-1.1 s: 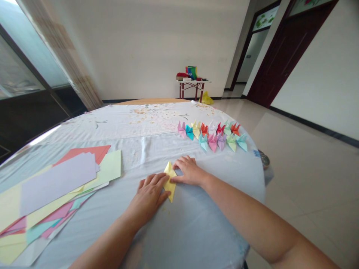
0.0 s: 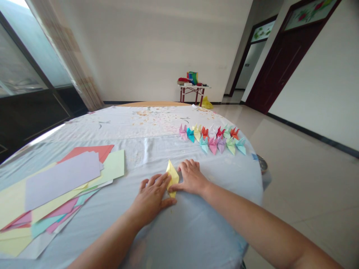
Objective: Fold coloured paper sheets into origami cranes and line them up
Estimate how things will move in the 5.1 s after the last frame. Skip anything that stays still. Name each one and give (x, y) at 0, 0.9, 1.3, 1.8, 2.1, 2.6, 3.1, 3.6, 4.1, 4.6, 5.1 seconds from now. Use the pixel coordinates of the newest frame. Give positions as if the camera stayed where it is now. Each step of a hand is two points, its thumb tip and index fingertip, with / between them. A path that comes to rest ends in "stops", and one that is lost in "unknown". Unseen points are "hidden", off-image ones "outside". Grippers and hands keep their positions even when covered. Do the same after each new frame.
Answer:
yellow folded origami paper: (173, 178) (162, 177) (163, 172) (161, 165) (159, 164) (163, 162) (164, 162) (164, 164) (165, 166) (165, 169) (167, 171)
left hand: (176, 200)/(174, 178) (167, 174)/(166, 174) (162, 170)/(168, 170) (160, 168)/(162, 164) (158, 166)/(160, 161) (163, 162)/(164, 164) (159, 164)/(162, 159) (159, 166)/(161, 160) (162, 166)/(161, 156) (160, 164)/(164, 160) (166, 167)/(164, 166)
right hand: (169, 190)/(179, 172) (170, 166)/(164, 168) (170, 168)/(171, 158) (168, 169)/(164, 160) (166, 173)/(163, 168) (169, 170)/(168, 174) (174, 166)/(171, 163) (174, 172)/(170, 164) (173, 171)/(171, 170) (174, 170)/(174, 170) (175, 176)/(175, 174)

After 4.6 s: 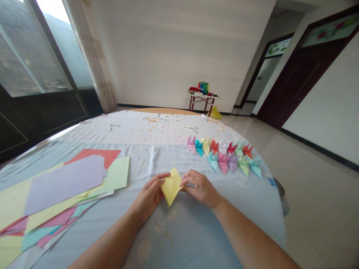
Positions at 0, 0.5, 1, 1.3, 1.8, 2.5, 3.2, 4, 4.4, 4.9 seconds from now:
yellow folded origami paper: (171, 186) (172, 189) (174, 187) (174, 187) (175, 185) (177, 186) (173, 188) (170, 190) (171, 190) (175, 195)
left hand: (166, 181)/(170, 176) (172, 184)/(170, 182) (173, 186)/(173, 180) (170, 180)/(176, 178) (179, 188)/(178, 180) (175, 188)/(173, 175) (174, 181)/(172, 175) (177, 183)/(172, 181) (176, 183)/(172, 182) (181, 187)/(175, 176)
right hand: (181, 189)/(180, 188) (182, 196)/(181, 194) (183, 191)/(182, 191) (183, 183)/(184, 185) (186, 178)/(185, 180) (181, 184)/(184, 188) (183, 180)/(178, 183) (180, 183)/(177, 182) (178, 186)/(177, 184) (179, 186)/(181, 187)

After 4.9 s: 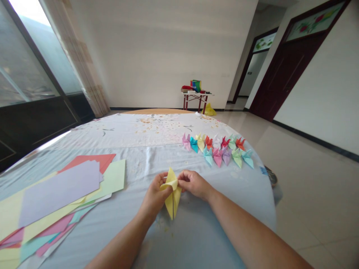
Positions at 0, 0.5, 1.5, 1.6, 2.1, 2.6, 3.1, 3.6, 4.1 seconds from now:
left hand: (177, 183)/(171, 174) (179, 186)/(171, 174) (182, 193)/(175, 177) (182, 193)/(176, 177) (180, 188)/(171, 175) (175, 180)/(175, 182) (172, 177)/(176, 180) (173, 178)/(175, 184) (172, 177)/(173, 181)
right hand: (175, 182)/(177, 183) (175, 186)/(174, 183) (180, 175)/(178, 177) (180, 174)/(178, 175) (177, 181)/(177, 180) (174, 189)/(176, 185) (175, 186)/(176, 186) (174, 185)/(174, 185) (175, 186)/(174, 189)

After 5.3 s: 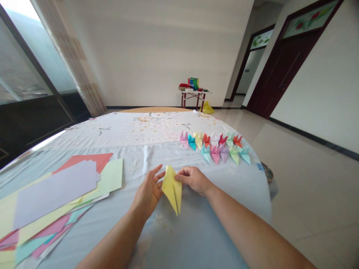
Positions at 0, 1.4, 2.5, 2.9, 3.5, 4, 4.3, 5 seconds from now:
yellow folded origami paper: (172, 188) (178, 186) (178, 182) stops
left hand: (159, 170)/(165, 166) (177, 181)/(174, 175) (176, 182)/(171, 176) (172, 180)/(171, 176) (173, 180)/(173, 180) (173, 181)/(170, 180) (173, 180)/(171, 180) (173, 179)/(169, 175)
right hand: (175, 177)/(177, 179) (178, 179)/(176, 164) (179, 172)/(176, 173) stops

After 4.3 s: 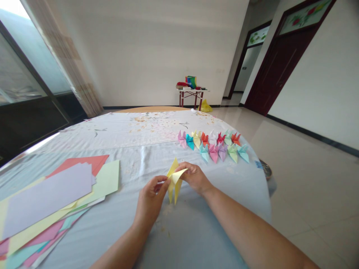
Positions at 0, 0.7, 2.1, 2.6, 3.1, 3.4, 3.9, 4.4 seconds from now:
yellow folded origami paper: (175, 180) (175, 183) (174, 193) (174, 195) (176, 196) (176, 195) (174, 193) (172, 190)
left hand: (170, 181)/(169, 181) (170, 181)/(166, 176) (175, 190)/(172, 189) (174, 192)/(171, 193) (175, 193)/(175, 188) (175, 192)/(175, 189) (169, 184)/(170, 181) (171, 179)/(171, 180)
right hand: (177, 175)/(176, 173) (175, 175)/(174, 173) (176, 180)/(176, 182) (176, 182)/(176, 179) (174, 181)/(175, 179) (175, 178)/(172, 171) (173, 171)/(173, 171) (175, 167)/(175, 167)

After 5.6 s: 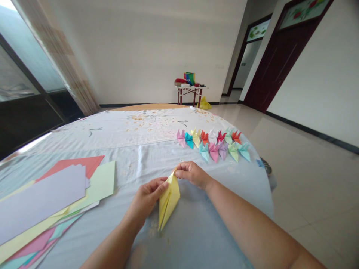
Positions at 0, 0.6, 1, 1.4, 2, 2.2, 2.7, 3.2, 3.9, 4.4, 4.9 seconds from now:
left hand: (169, 182)/(171, 192) (170, 184)/(172, 191) (172, 183)/(173, 191) (172, 188)/(172, 191) (173, 188)/(173, 190) (173, 189)/(173, 192) (173, 188)/(174, 187) (169, 185)/(169, 179) (170, 205)/(176, 190) (170, 206)/(176, 190) (170, 201)/(179, 186)
right hand: (175, 173)/(173, 176) (170, 179)/(172, 180) (171, 176)/(172, 181) (169, 179)/(170, 180) (170, 175)/(170, 178) (171, 172)/(170, 179) (172, 168)/(170, 176) (170, 174)/(172, 176) (168, 181)/(170, 176) (172, 184)/(175, 182) (175, 201)/(179, 197)

